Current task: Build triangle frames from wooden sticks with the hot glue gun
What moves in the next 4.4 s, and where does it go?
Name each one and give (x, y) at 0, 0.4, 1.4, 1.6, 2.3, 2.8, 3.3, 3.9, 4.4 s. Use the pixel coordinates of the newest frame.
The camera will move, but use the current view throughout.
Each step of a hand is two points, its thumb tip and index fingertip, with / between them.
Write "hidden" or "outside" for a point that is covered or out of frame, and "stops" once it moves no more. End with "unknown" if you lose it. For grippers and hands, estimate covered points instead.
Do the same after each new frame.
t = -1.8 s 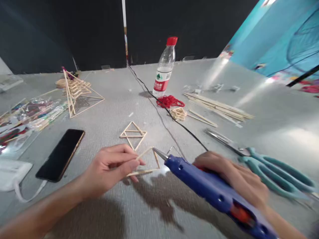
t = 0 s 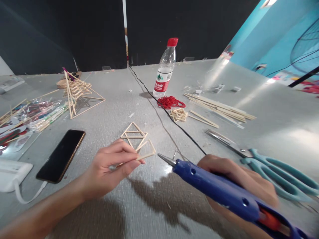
blue hot glue gun: (232, 195) (229, 196) (228, 196) (228, 195) (229, 192) (229, 197) (227, 197) (229, 198) (217, 196)
wooden stick triangle frame: (143, 153) (143, 152) (143, 151) (143, 151) (144, 151) (144, 151) (143, 152) (144, 154) (147, 161)
left hand: (138, 162)/(146, 166) (139, 164)/(146, 167) (139, 163)/(146, 167) (138, 164)/(145, 167) (139, 166)/(146, 167) (138, 165)/(145, 167) (137, 164)/(146, 167) (139, 165)/(147, 168) (142, 166)/(149, 174)
right hand: (212, 173)/(201, 173) (209, 174)/(202, 176) (207, 174)/(203, 177) (206, 173)/(202, 177) (208, 174)/(201, 174) (204, 173)/(202, 177) (207, 172)/(203, 177) (209, 174)/(201, 176) (213, 174)/(196, 175)

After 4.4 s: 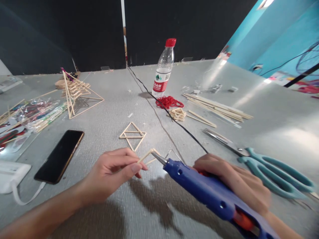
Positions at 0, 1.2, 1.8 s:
blue hot glue gun: (214, 195) (200, 190) (213, 169)
wooden stick triangle frame: (146, 161) (146, 170) (134, 144)
left hand: (140, 165)/(148, 174) (141, 164)/(147, 179) (128, 163)/(135, 158)
right hand: (211, 173)/(194, 175) (206, 173)/(187, 170) (202, 166)/(200, 162)

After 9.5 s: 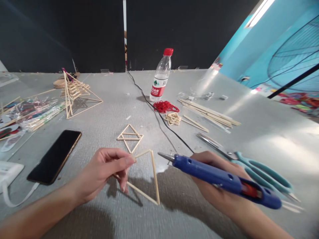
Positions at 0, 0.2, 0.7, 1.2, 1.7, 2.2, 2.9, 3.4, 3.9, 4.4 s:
blue hot glue gun: (222, 179) (219, 166) (214, 167) (214, 168) (215, 167) (214, 168) (221, 180) (223, 181) (215, 170) (201, 161)
wooden stick triangle frame: (142, 176) (142, 180) (143, 182) (143, 182) (142, 182) (142, 182) (141, 171) (140, 167) (146, 169) (145, 178)
left hand: (134, 160)/(132, 169) (135, 161)/(133, 169) (137, 165)/(135, 173) (137, 166)/(135, 174) (135, 163)/(133, 172) (137, 165)/(134, 173) (138, 166)/(136, 173) (139, 167)/(138, 172) (139, 170)/(139, 176) (136, 160)/(133, 174)
right hand: (188, 168)/(190, 169) (186, 164)/(193, 176) (185, 164)/(194, 178) (185, 166)/(191, 177) (185, 164)/(193, 177) (184, 166)/(191, 178) (188, 168)/(193, 171) (190, 169)/(194, 171) (187, 165)/(190, 166) (183, 160)/(184, 162)

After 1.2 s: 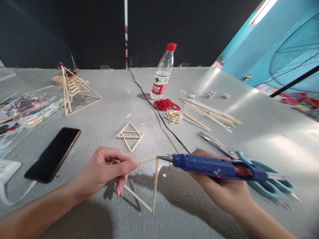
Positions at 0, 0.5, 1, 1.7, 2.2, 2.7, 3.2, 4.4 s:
blue hot glue gun: (217, 168) (218, 167) (217, 168) (225, 180) (226, 182) (218, 170) (203, 161) (208, 157)
wooden stick triangle frame: (143, 182) (142, 182) (142, 182) (142, 170) (141, 166) (146, 169) (145, 178) (116, 163)
left hand: (137, 165)/(135, 173) (135, 163)/(133, 171) (137, 164)/(134, 173) (138, 165)/(136, 172) (139, 167)/(138, 172) (139, 169)/(139, 175) (136, 160)/(132, 173) (134, 162)/(135, 180)
right hand: (186, 165)/(193, 177) (187, 163)/(194, 177) (186, 165)/(192, 177) (190, 167)/(194, 171) (192, 169)/(196, 171) (188, 164)/(192, 166) (185, 159)/(186, 161) (183, 157)/(184, 154)

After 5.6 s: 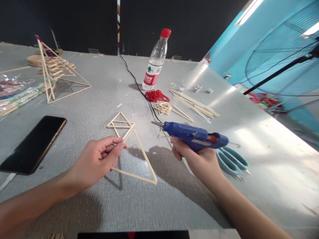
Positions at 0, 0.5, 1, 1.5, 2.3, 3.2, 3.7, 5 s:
blue hot glue gun: (193, 137) (196, 140) (192, 135) (189, 131) (185, 138) (178, 138) (180, 137) hidden
wooden stick triangle frame: (134, 160) (128, 141) (127, 142) (136, 147) (135, 150) (133, 143) (124, 162) (124, 180)
left hand: (125, 145)/(125, 152) (121, 133)/(119, 139) (122, 137)/(120, 139) (127, 142)/(124, 146) (129, 145)/(125, 146) (122, 143)/(133, 151) (112, 136)/(116, 153) (129, 151)/(121, 169)

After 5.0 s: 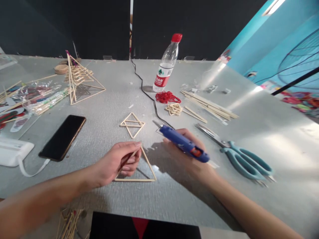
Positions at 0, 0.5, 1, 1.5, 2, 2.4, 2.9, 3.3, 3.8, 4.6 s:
wooden stick triangle frame: (138, 169) (128, 165) (132, 173) (130, 173) (131, 174) (134, 173) (137, 169) stops
left hand: (142, 144)/(135, 160) (132, 135)/(127, 149) (134, 142)/(121, 161) (137, 146)/(120, 162) (139, 146)/(123, 163) (133, 146)/(128, 162) (139, 145)/(137, 157) (139, 145)/(138, 155) (139, 146)/(139, 155) (139, 146)/(137, 158)

